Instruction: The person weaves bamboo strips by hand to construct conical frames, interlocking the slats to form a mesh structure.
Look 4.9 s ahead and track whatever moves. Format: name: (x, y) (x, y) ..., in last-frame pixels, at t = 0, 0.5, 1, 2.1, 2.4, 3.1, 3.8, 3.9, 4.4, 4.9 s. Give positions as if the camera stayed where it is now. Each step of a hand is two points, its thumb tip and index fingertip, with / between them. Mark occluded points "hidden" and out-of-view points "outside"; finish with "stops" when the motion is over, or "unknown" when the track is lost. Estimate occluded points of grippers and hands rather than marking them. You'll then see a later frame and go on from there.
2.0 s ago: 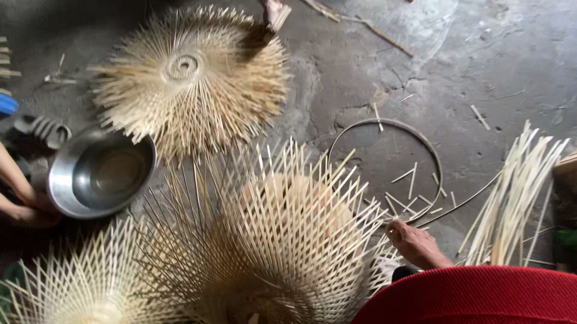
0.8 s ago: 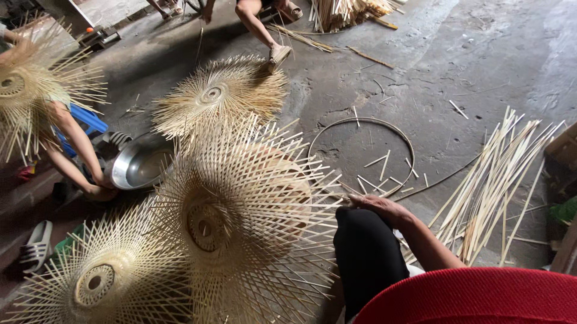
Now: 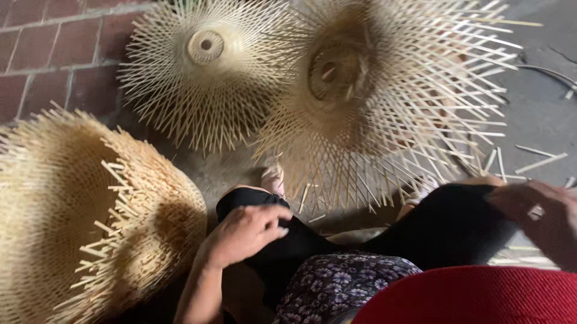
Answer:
partly woven bamboo frame with long loose slats: (370, 76) (370, 76) (368, 105) (368, 115) (351, 124) (392, 6) (369, 95) (364, 97) (360, 107) (380, 130)
left hand: (284, 226)/(285, 215) (326, 113)/(325, 105) (340, 102)/(325, 85) (339, 126)/(328, 96) (312, 123)/(305, 123) (338, 102)/(336, 100) (362, 166)/(360, 163) (367, 166)/(365, 163) (376, 172)/(373, 169) (368, 213)/(371, 202)
right hand: (480, 204)/(485, 198) (414, 108)/(415, 99) (477, 253)/(479, 253) (467, 124)/(466, 118) (429, 129)/(437, 109) (512, 71)/(538, 38) (462, 158)/(486, 132) (472, 161)/(492, 134) (448, 155)/(473, 130) (422, 185)/(490, 147)

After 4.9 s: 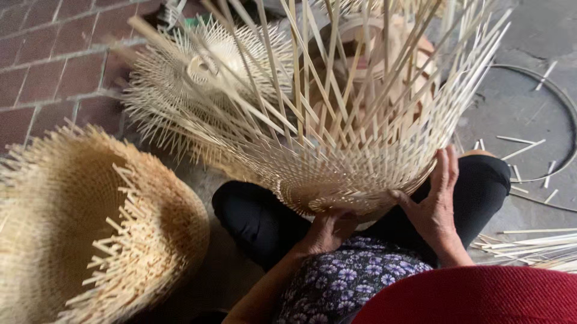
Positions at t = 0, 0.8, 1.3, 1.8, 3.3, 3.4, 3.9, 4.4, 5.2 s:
partly woven bamboo frame with long loose slats: (343, 144) (338, 147) (359, 144) (357, 142) (359, 142) (359, 142) (354, 147) (354, 147) (347, 143)
left hand: (350, 223)/(353, 213) (332, 227)/(337, 214) (383, 133)/(371, 95) (382, 138)/(380, 120) (385, 136)/(389, 120) (385, 137)/(390, 123) (377, 132)/(375, 118) (374, 130)/(377, 118) (380, 133)/(374, 125)
right hand: (391, 192)/(441, 149) (433, 120)/(440, 112) (416, 80)/(422, 71) (415, 100)/(406, 82) (405, 86)/(415, 70) (405, 83)/(414, 69) (413, 109)/(418, 104) (405, 81)/(432, 63) (387, 96)/(386, 81)

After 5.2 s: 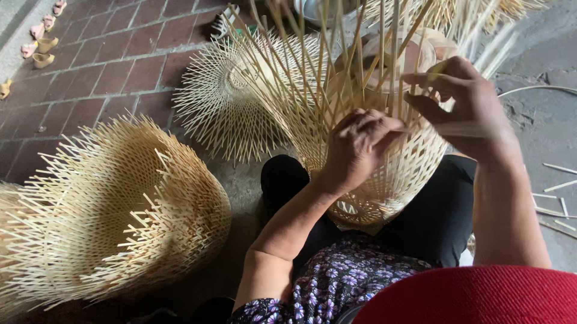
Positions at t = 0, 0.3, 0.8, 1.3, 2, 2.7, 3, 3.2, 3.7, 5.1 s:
partly woven bamboo frame with long loose slats: (370, 140) (375, 142) (376, 140) (362, 142) stops
left hand: (401, 132)/(397, 123) (385, 126)/(384, 122) (359, 111)/(342, 84) (346, 106)/(325, 78) (343, 126)/(333, 100) (371, 114)/(355, 80) (376, 109)/(363, 82) (379, 116)/(367, 91) (386, 115)/(364, 97) (380, 126)/(375, 113)
right hand: (410, 99)/(410, 86) (423, 109)/(422, 105) (405, 94)/(409, 90) (420, 87)/(424, 88) (429, 87)/(436, 89) (429, 86)/(436, 85) (426, 85)/(431, 85) (422, 83)/(432, 74) (432, 79)/(435, 70) (430, 58)/(436, 45)

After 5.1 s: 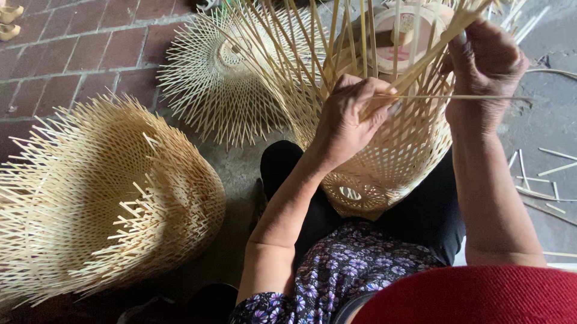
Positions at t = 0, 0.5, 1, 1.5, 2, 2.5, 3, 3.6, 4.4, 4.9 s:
partly woven bamboo frame with long loose slats: (374, 128) (376, 128) (386, 130) (391, 131) (380, 135) (370, 133) (373, 127) (374, 121) (373, 126) (386, 122)
left hand: (395, 112)/(393, 98) (397, 105)/(395, 92) (387, 111)/(386, 102) (389, 110)/(382, 99) (380, 105)/(378, 100) (383, 104)/(379, 103) (379, 94)/(372, 70) (354, 86)/(344, 70) (347, 89)/(339, 80) (371, 95)/(351, 51)
right hand: (457, 38)/(465, 23) (462, 56)/(469, 39) (411, 64)/(417, 50) (406, 88)/(416, 78) (403, 64)/(415, 47) (389, 90)/(397, 68) (419, 50)/(421, 42) (449, 35)/(446, 26) (492, 41)/(487, 26) (490, 43)/(486, 31)

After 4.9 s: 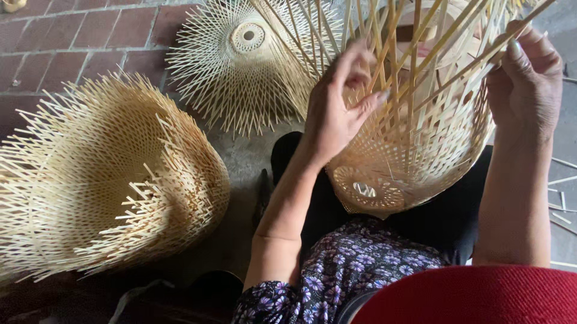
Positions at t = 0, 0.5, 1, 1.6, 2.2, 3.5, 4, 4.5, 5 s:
partly woven bamboo frame with long loose slats: (397, 121) (406, 123) (406, 124) (411, 124) (418, 127) (406, 125) (396, 130) (405, 128) (398, 123)
left hand: (384, 92)/(368, 46) (431, 83)/(432, 46) (429, 84)/(425, 61) (454, 88)/(466, 28) (443, 88)/(437, 78) (488, 125)/(507, 73) outside (406, 92)/(410, 52) (422, 97)/(421, 55)
right hand: (509, 46)/(506, 34) (512, 35)/(503, 25) (497, 43)/(512, 19) (489, 51)/(517, 22) (478, 56)/(502, 29) (453, 51)/(464, 46) (463, 50)/(472, 47) (459, 50)/(470, 37) (449, 74)/(456, 56)

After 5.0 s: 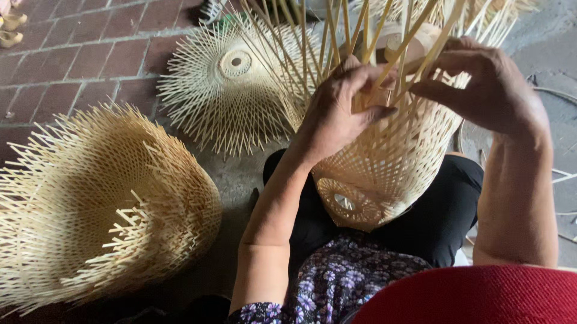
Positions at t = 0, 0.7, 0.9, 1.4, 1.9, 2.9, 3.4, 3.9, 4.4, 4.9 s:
partly woven bamboo frame with long loose slats: (374, 135) (382, 137) (382, 142) (384, 141) (376, 136) stops
left hand: (393, 110)/(388, 73) (397, 108)/(386, 80) (403, 110)/(394, 78) (403, 102)/(401, 78) (398, 87)/(404, 78) (396, 97)/(392, 77) (381, 62)/(374, 34) (380, 128)/(367, 100) (390, 142)/(374, 103) (389, 107)/(376, 101)
right hand: (417, 89)/(421, 73) (427, 92)/(445, 89) (431, 93)/(435, 83) (457, 41)/(461, 28) (423, 65)/(434, 54) (434, 69)/(436, 59) (437, 65)/(442, 57) (418, 57)/(426, 54) (416, 61)/(428, 61) (408, 61)/(419, 64)

